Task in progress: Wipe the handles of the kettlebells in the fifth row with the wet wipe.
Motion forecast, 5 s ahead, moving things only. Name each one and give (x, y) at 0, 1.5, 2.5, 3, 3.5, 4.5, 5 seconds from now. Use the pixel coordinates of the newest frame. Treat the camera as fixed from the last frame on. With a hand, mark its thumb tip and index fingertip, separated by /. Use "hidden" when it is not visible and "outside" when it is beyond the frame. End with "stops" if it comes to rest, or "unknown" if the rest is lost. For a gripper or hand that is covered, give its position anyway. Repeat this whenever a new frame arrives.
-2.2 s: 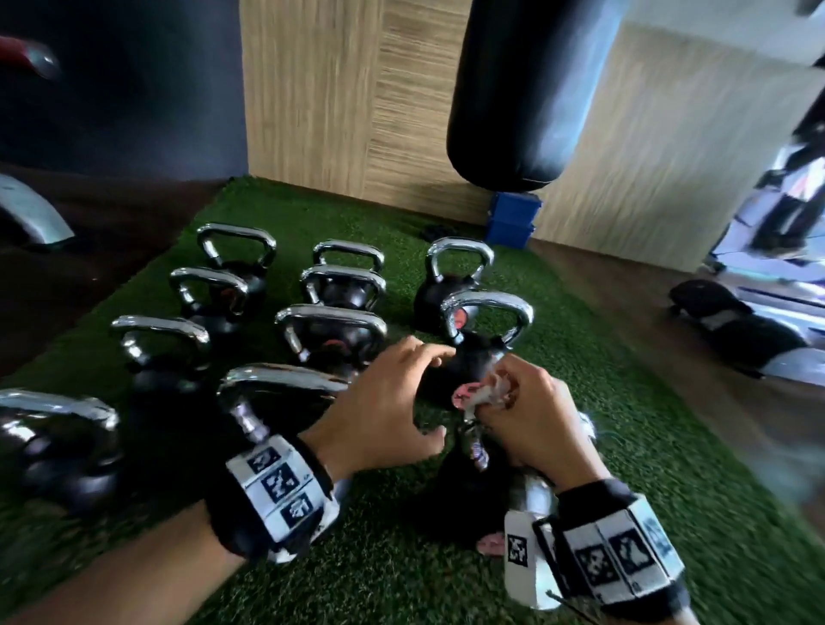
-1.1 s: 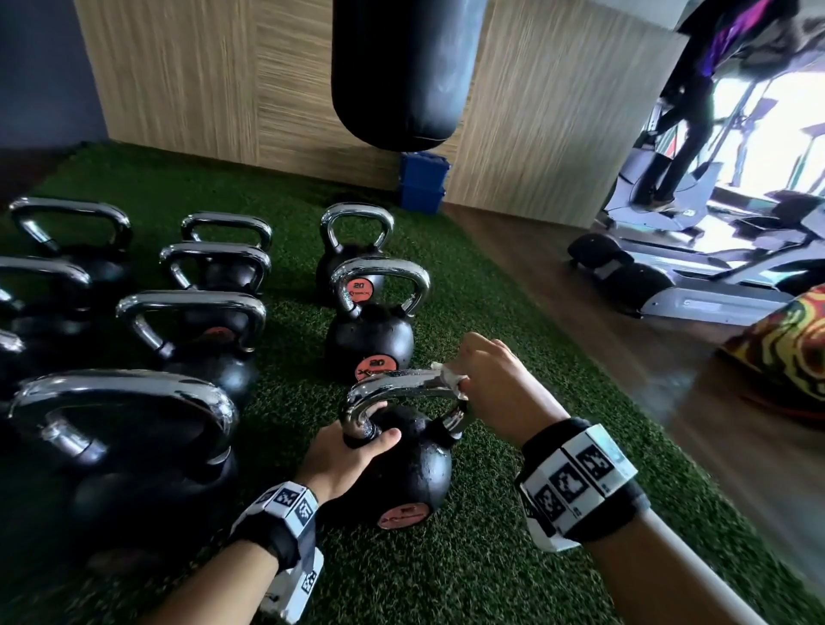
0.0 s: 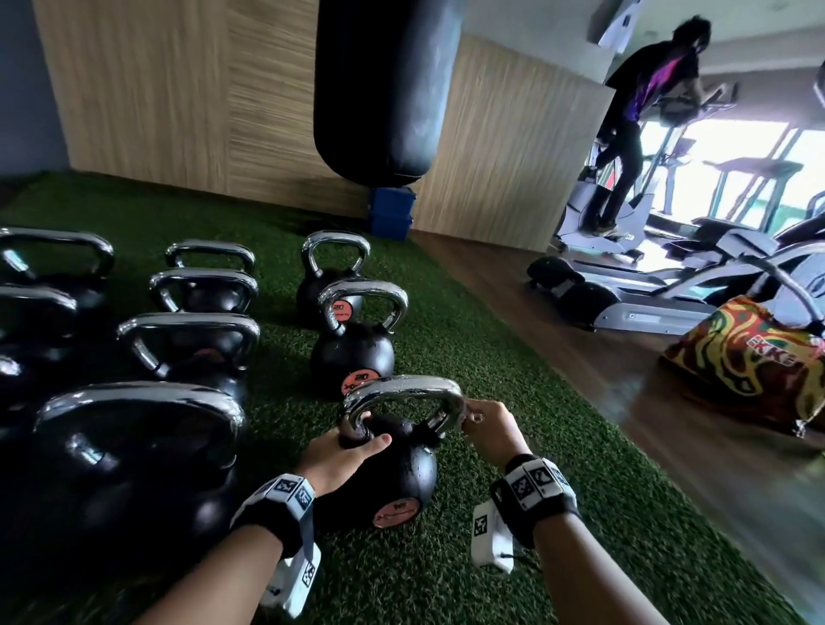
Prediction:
white wet wipe: (464, 412) (410, 367) (364, 382) (339, 440) (346, 410) (399, 364) (401, 366)
left hand: (389, 437)/(367, 452) (415, 358)/(417, 358) (360, 387)/(364, 374) (331, 446)/(330, 429) (360, 414)/(349, 412) (402, 370)/(401, 374) (398, 368)/(399, 366)
right hand: (461, 422)/(450, 423) (435, 416)/(453, 391) (412, 424)/(418, 426) (413, 423)/(417, 424) (422, 462)/(430, 450) (400, 427)/(408, 412) (400, 426)/(408, 413)

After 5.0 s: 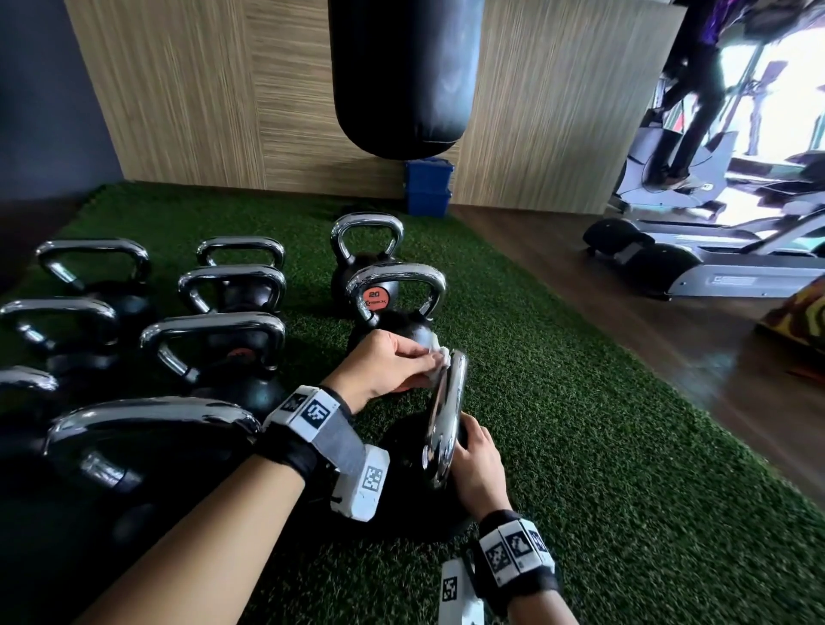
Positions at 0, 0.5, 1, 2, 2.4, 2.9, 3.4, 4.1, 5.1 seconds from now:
white wet wipe: (438, 361) (416, 425) (410, 468) (444, 370) (473, 388) (467, 370) (464, 353) (443, 395) (449, 452)
black kettlebell with chrome handle: (427, 454) (427, 457) (427, 455) (443, 462) (437, 453) (434, 452) (432, 450) (429, 454) (423, 454)
left hand: (434, 363)/(436, 361) (421, 434)/(426, 425) (414, 482)/(420, 478) (413, 341)/(435, 360) (444, 532)/(459, 412) (440, 500)/(444, 429) (433, 502)/(438, 418) (433, 508)/(438, 414) (432, 501)/(442, 454)
right hand: (443, 427)/(452, 411) (444, 426)/(453, 411) (444, 427)/(456, 410) (442, 384)/(452, 360) (474, 385)/(479, 381) (465, 371)/(463, 380) (471, 375)/(472, 353) (451, 411)/(446, 399) (433, 460)/(428, 468)

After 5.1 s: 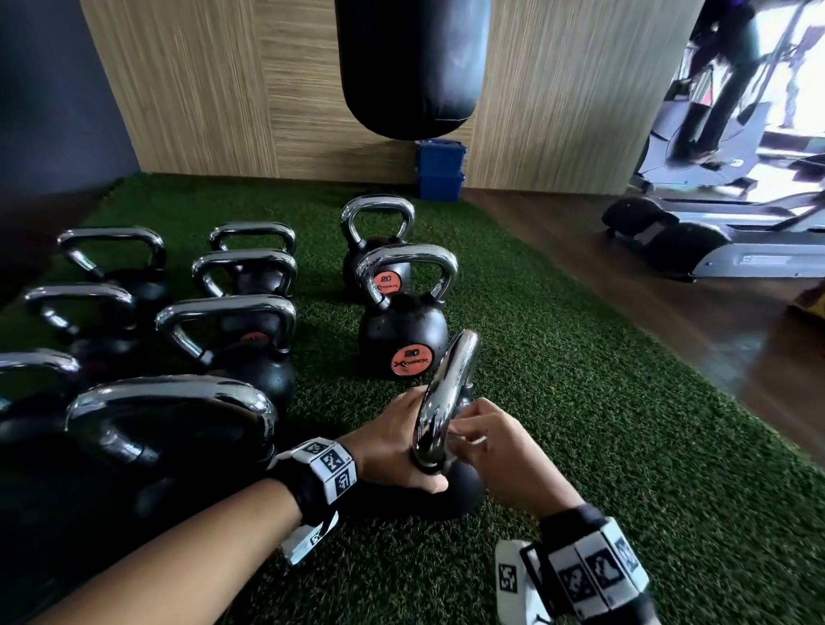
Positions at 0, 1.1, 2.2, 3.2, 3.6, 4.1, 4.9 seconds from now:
white wet wipe: (460, 432) hidden hidden hidden hidden (514, 325) (454, 225)
black kettlebell with chrome handle: (434, 434) (434, 435) (437, 426) (441, 434) (446, 433) (448, 436) (420, 415)
left hand: (444, 480)/(454, 435) (448, 480)/(453, 395) (450, 479)/(457, 389) (450, 426)/(473, 360) (407, 400)/(463, 342) (442, 381)/(458, 339) (351, 307)/(338, 300)
right hand: (445, 440)/(439, 448) (450, 403)/(450, 389) (473, 365)/(473, 359) (477, 349)/(457, 340) (510, 378)/(493, 372) (508, 323)/(490, 309) (450, 233)/(445, 224)

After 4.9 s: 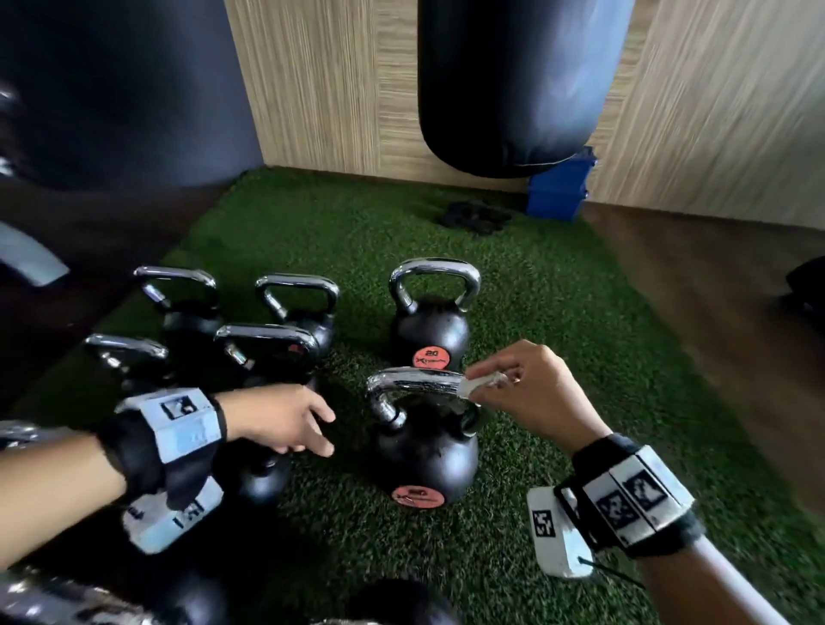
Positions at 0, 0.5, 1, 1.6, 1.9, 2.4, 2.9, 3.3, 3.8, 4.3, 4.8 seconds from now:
white wet wipe: (480, 383) (457, 379) (428, 379) (469, 385) (495, 396) (495, 421) (474, 474) (449, 417) (429, 370) (407, 377) (360, 393)
left hand: (332, 454)/(332, 423) (402, 455)/(369, 399) (429, 432)/(417, 409) (427, 433)/(410, 403) (426, 434)/(403, 410) (431, 434)/(413, 409) (410, 446)/(376, 456) (437, 399)/(456, 397) (422, 371)/(430, 345) (400, 378)/(414, 355) (354, 393)/(364, 371)
right hand: (470, 394)/(468, 378) (452, 384)/(440, 366) (442, 389)/(421, 378) (482, 394)/(465, 375) (495, 405)/(488, 403) (494, 424)/(487, 427) (468, 474)/(473, 478) (453, 428)/(463, 413) (478, 414)/(497, 384) (441, 428)/(452, 420) (441, 428)/(453, 416)

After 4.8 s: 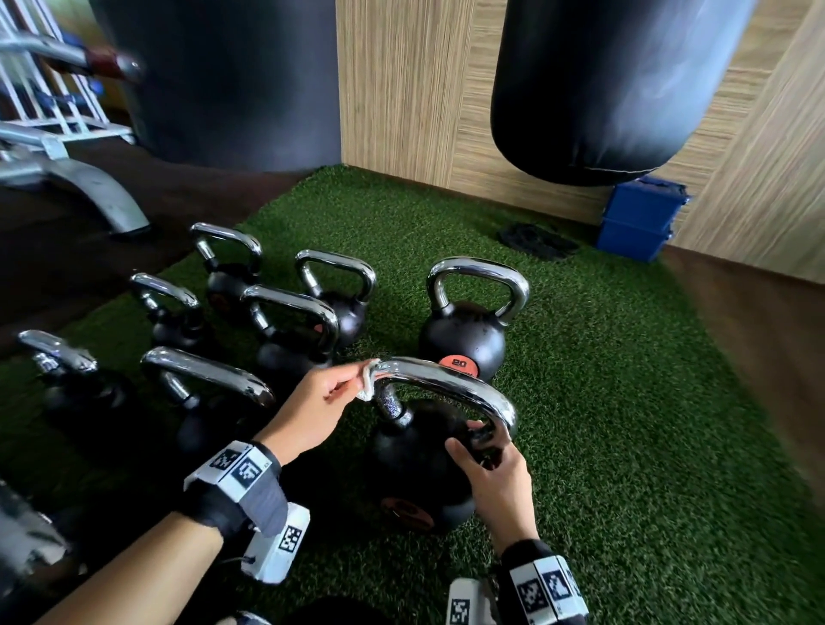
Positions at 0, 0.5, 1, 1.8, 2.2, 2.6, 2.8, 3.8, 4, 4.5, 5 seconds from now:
white wet wipe: (367, 380) (376, 394) (418, 383) (427, 360) (426, 362) (413, 394) (400, 438) (403, 376) (416, 366) (486, 394) (462, 389)
left hand: (361, 378)/(377, 357) (387, 408)/(384, 421) (420, 380)/(409, 398) (426, 360)/(446, 363) (427, 355)/(441, 354) (412, 393)/(424, 394) (402, 433)/(413, 427) (387, 375)/(406, 354) (399, 361)/(408, 350) (397, 523)/(405, 388) (420, 489)/(419, 416)
right hand: (448, 441)/(466, 433) (459, 463)/(479, 439) (450, 492)/(430, 478) (423, 428)/(451, 390) (422, 428)/(451, 394) (423, 427)/(451, 394) (422, 426)/(451, 395) (422, 386)/(427, 352) (418, 383)/(428, 343) (490, 399)/(500, 375) (458, 386)/(463, 375)

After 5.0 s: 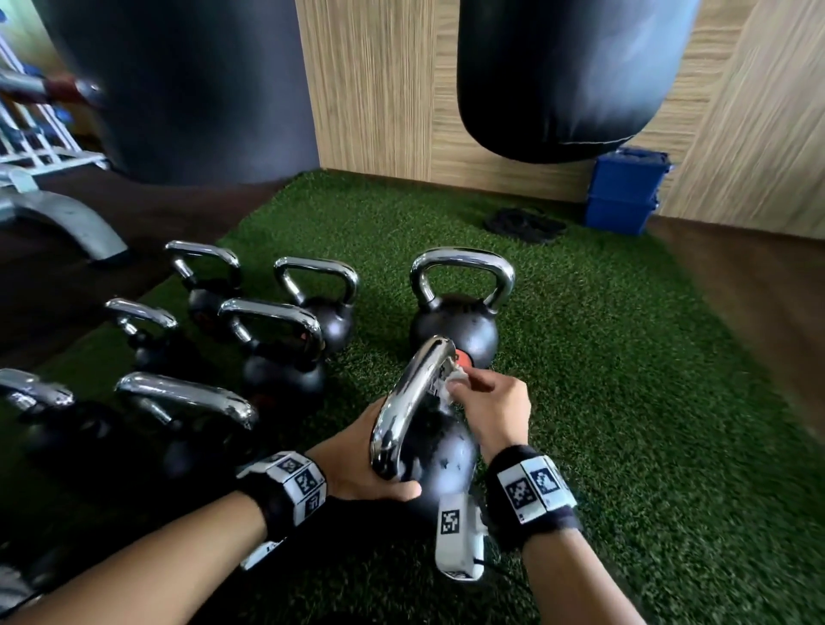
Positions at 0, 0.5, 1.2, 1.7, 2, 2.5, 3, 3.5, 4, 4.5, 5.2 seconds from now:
white wet wipe: (452, 383) (454, 355) (427, 373) (402, 446) (403, 459) (412, 453) (401, 420) (390, 389) (419, 381) (446, 369) (453, 377)
left hand: (417, 492)/(411, 416) (421, 506)/(423, 402) (422, 504)/(424, 397) (426, 499)/(431, 417) (418, 498)/(424, 406) (424, 507)/(434, 417) (411, 515)/(412, 413) (421, 503)/(423, 466) (415, 530)/(423, 407) unknown
right hand: (448, 381)/(452, 369) (456, 356)/(457, 341) (431, 389)/(419, 373) (396, 462)/(412, 438) (394, 475)/(410, 452) (412, 467)/(402, 441) (407, 454)/(399, 459) (399, 415)/(383, 399) (405, 401)/(427, 383) (442, 370)/(450, 373) (441, 380)/(462, 363)

